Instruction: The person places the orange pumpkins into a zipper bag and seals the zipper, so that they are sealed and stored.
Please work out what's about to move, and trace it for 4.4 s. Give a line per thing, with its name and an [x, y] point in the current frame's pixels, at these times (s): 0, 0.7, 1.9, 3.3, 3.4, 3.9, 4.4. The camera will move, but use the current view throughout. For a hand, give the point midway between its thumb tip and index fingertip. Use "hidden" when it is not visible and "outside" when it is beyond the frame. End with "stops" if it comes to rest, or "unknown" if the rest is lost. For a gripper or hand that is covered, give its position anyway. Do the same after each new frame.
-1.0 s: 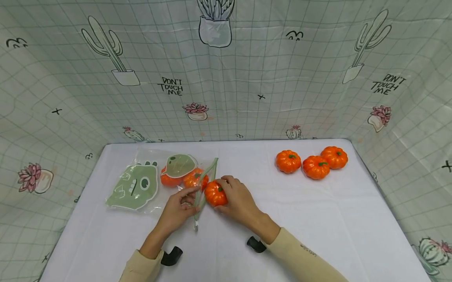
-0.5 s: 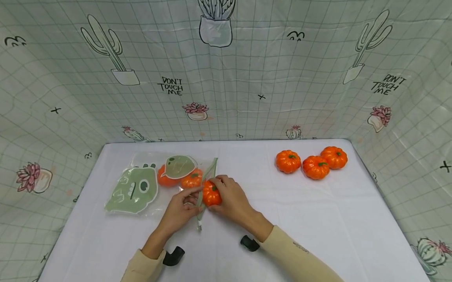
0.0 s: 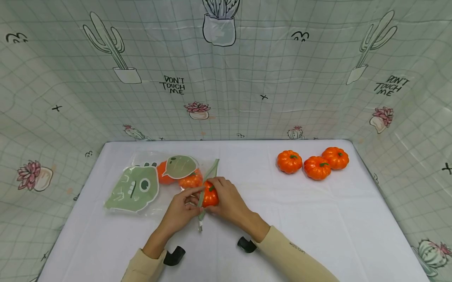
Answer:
small orange pumpkin: [210, 194] [208, 195] [203, 193] [192, 195] stops
right hand: [209, 193] [212, 195] [207, 193] [249, 173] [255, 171] [282, 162] [292, 160]

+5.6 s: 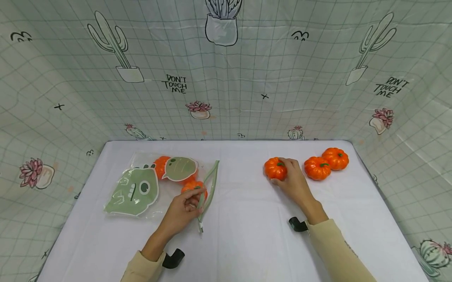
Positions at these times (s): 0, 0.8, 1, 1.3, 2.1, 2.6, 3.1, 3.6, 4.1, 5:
small orange pumpkin: [275, 168] [249, 179] [241, 183] [231, 189] [219, 195] [214, 196] [213, 198] [210, 197] [206, 197] [200, 197]
right hand: [277, 169] [252, 180] [243, 184] [234, 189] [221, 194] [214, 195] [214, 197] [214, 197] [210, 197] [208, 197]

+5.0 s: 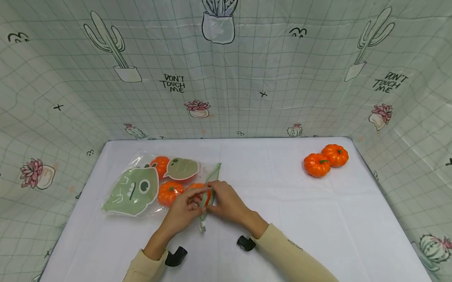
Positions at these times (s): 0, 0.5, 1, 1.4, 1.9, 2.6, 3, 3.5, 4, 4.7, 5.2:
small orange pumpkin: [316, 164] [316, 164] [316, 164] [316, 164] [316, 164] [316, 165] [314, 164] [311, 166] [294, 169] [259, 183] [245, 189]
right hand: [208, 195] [229, 186] [274, 171] [310, 167] [334, 168] [321, 169] [317, 167] [314, 166] [297, 170] [263, 184] [248, 190]

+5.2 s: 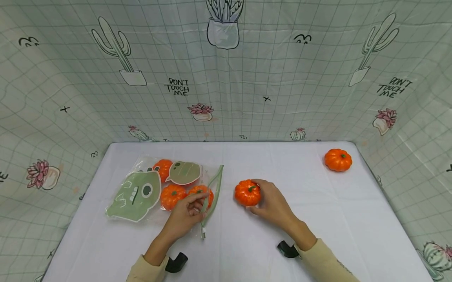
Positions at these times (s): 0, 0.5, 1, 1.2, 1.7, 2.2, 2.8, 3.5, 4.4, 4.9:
small orange pumpkin: [248, 193] [235, 196] [227, 199] [223, 200] [219, 200] [215, 200] [212, 199] [206, 198] [199, 198] [191, 198]
right hand: [251, 193] [239, 197] unknown

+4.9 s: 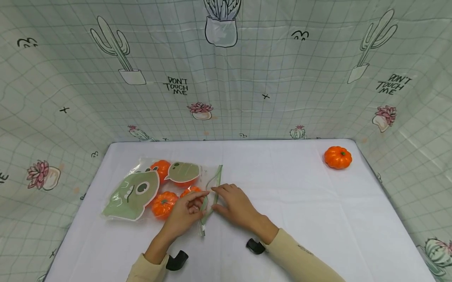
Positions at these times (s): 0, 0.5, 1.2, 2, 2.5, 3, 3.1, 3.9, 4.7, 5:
small orange pumpkin: [338, 157] [338, 157] [338, 157] [336, 157] [337, 157] [336, 158] [336, 157] [331, 159] [291, 177] [272, 185]
right hand: [214, 196] [255, 183] [304, 172] [338, 161] [341, 160] [338, 158] [337, 157] [332, 158] [293, 179] [275, 186]

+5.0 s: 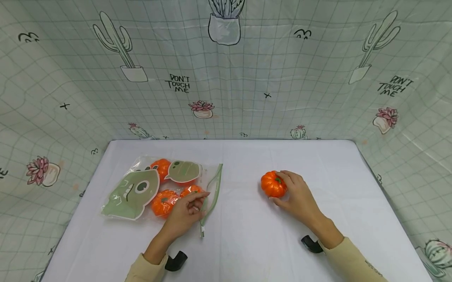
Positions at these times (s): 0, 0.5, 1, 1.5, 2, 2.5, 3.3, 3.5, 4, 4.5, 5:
small orange pumpkin: [273, 184] [246, 191] [231, 193] [221, 191] [217, 188] [215, 187] [211, 183] stops
right hand: [275, 185] [248, 193] [232, 194] [223, 191] [218, 187] [220, 187] [218, 184] [221, 189] [219, 190] [217, 184] [218, 185]

